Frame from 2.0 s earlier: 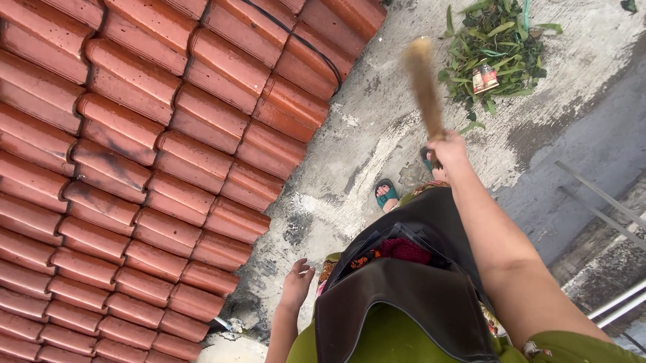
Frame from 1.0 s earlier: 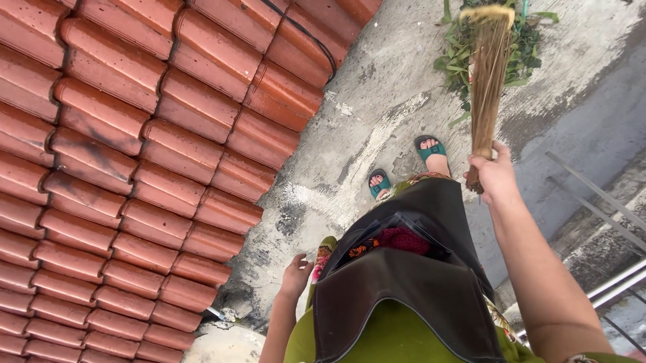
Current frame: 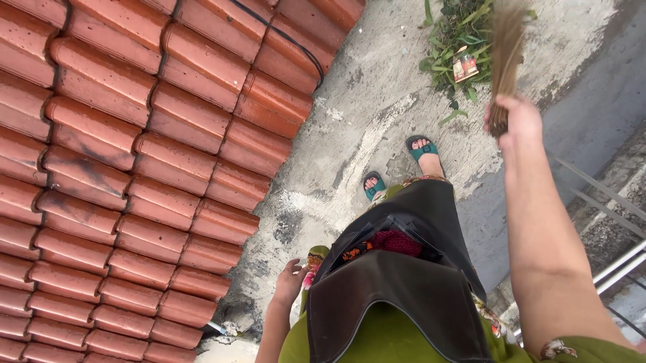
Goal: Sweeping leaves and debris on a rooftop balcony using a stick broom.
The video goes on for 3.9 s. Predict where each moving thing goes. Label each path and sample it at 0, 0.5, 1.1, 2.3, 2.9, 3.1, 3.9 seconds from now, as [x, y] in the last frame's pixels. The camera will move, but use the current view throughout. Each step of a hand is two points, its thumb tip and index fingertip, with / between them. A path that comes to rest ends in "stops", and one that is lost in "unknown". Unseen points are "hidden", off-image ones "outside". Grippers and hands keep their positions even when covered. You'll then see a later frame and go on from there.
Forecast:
stick broom: [506, 69] [484, 105] [471, 183] [413, 155] [420, 112] [385, 139] [365, 83]
large yellow leaf: [459, 39] [455, 52] [474, 66] stops
left hand: [305, 267]/[299, 260] [307, 259]/[301, 253] [302, 264]/[297, 257] [316, 251]/[309, 244] [338, 245]/[328, 239] [341, 230]/[333, 225] [289, 188]/[283, 184]
right hand: [498, 102]/[507, 97] [483, 150]/[495, 141] [474, 181]/[475, 182] [421, 194]/[430, 183] [444, 157]/[450, 137] [418, 161]/[416, 144] [406, 93]/[398, 83]

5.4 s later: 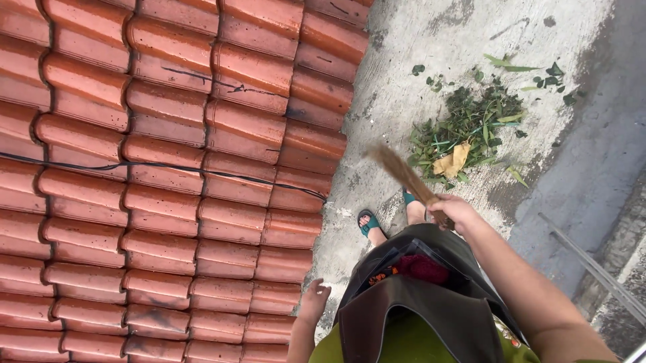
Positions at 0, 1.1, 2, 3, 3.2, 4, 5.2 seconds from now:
stick broom: [408, 179] [446, 151] [395, 147] [444, 185] [456, 177] [577, 86] [488, 165]
pile of green leaves: [469, 126] [503, 107] [486, 111] [486, 111] [496, 106] [556, 69] [589, 99]
orange snack wrapper: hidden [424, 139] [424, 139] [430, 132] [433, 113] [443, 53] [443, 53]
left hand: [328, 288]/[323, 282] [309, 269]/[305, 262] [301, 279]/[296, 272] [292, 263]/[288, 255] [303, 267]/[299, 260] [343, 270]/[335, 262] [361, 265]/[352, 256]
right hand: [430, 210]/[433, 196] [443, 187]/[461, 173] [406, 187]/[421, 170] [453, 227]/[464, 211] [459, 230]/[478, 213] [589, 132]/[590, 126] [511, 223]/[514, 202]

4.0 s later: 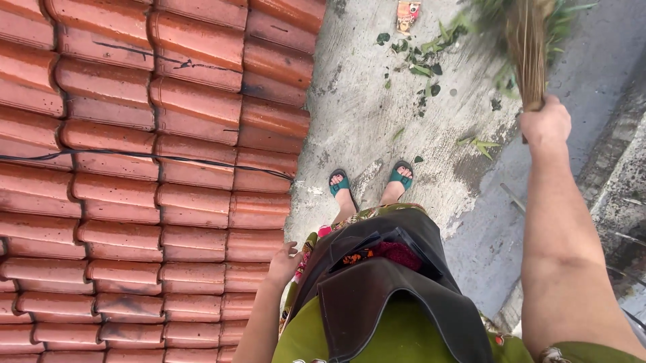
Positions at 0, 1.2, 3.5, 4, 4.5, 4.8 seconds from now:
stick broom: [531, 55] [444, 141] [405, 238] [487, 188] [402, 241] [433, 163]
pile of green leaves: [515, 35] outside stops
left hand: [302, 251]/[296, 243] [321, 245]/[314, 236] [265, 176]/[262, 166] [280, 171]/[279, 160] [258, 172]/[254, 162] [269, 165]/[267, 154]
right hand: [539, 105]/[542, 98] [463, 199]/[468, 177] [405, 247]/[410, 248] [433, 211]/[452, 210] [408, 242]/[410, 238] [417, 168]/[420, 169]

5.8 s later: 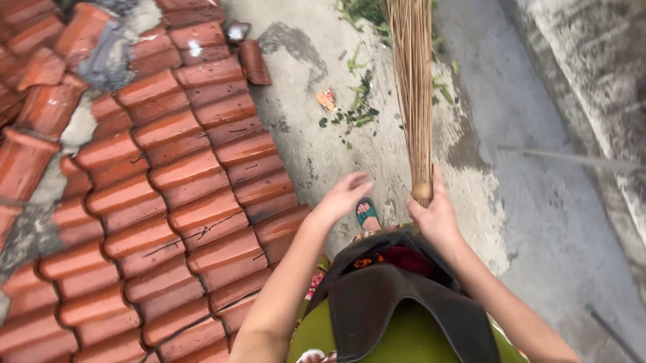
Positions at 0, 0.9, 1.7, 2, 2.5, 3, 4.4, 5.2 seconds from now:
stick broom: [416, 86] [442, 96] [426, 118] [432, 117] [418, 119] [390, 218] [404, 182] [419, 179]
left hand: [372, 183]/[365, 174] [489, 134]/[471, 127] [482, 107]/[458, 88] [485, 126]/[470, 111] [471, 153]/[453, 132] [408, 134]/[413, 139] [425, 137]/[436, 145] [428, 143]/[442, 149]
right hand: [412, 199]/[437, 167] [512, 201]/[498, 187] [472, 255]/[451, 246] [450, 267]/[445, 272] [431, 182]/[416, 180] [442, 252]/[467, 175] [450, 175]/[473, 98] [457, 219]/[473, 136]

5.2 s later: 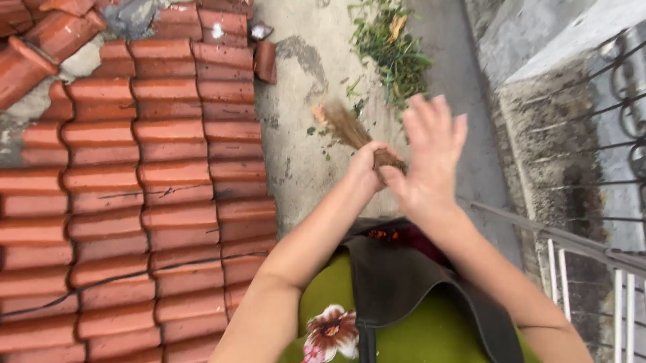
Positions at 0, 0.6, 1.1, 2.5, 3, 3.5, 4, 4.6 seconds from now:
stick broom: [353, 133] [361, 119] [413, 159] [414, 215] [417, 101] [423, 85] [351, 89] [364, 84]
left hand: [383, 147]/[393, 155] [398, 152]/[393, 162] [313, 151]/[305, 153] [248, 212]/[241, 213] [300, 159]/[297, 156] [294, 197]/[287, 201] [297, 178]/[292, 180] [279, 234]/[275, 238]
right hand: [371, 169]/[395, 112] [390, 142]/[394, 116] [415, 198]/[416, 205] [410, 202]/[409, 204] [416, 117]/[417, 124] [428, 83]/[429, 90] [354, 114]/[361, 120] [365, 105]/[373, 100]

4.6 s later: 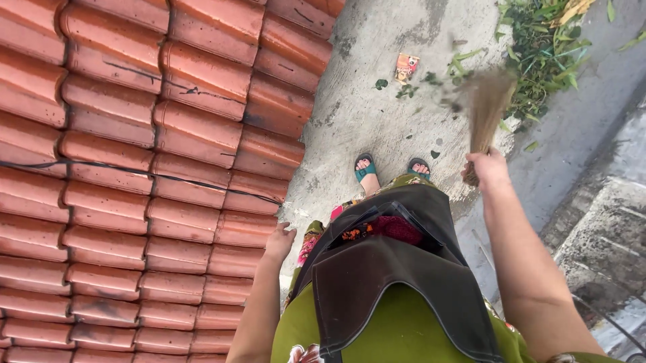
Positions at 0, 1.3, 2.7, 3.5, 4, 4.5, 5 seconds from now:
stick broom: [483, 126] [406, 116] [431, 104] [487, 127] [390, 209] [481, 154] [402, 193]
left hand: [296, 230]/[289, 224] [289, 221]/[284, 215] [292, 224]/[287, 218] [320, 238]/[312, 232] [359, 267]/[351, 260] [358, 288]/[350, 281] [323, 322]/[317, 315]
right hand: [467, 155]/[478, 150] [413, 145]/[420, 138] [430, 132]/[440, 127] [489, 158]/[500, 153] [423, 225]/[425, 208] [479, 201]/[498, 184] [424, 217]/[427, 217]

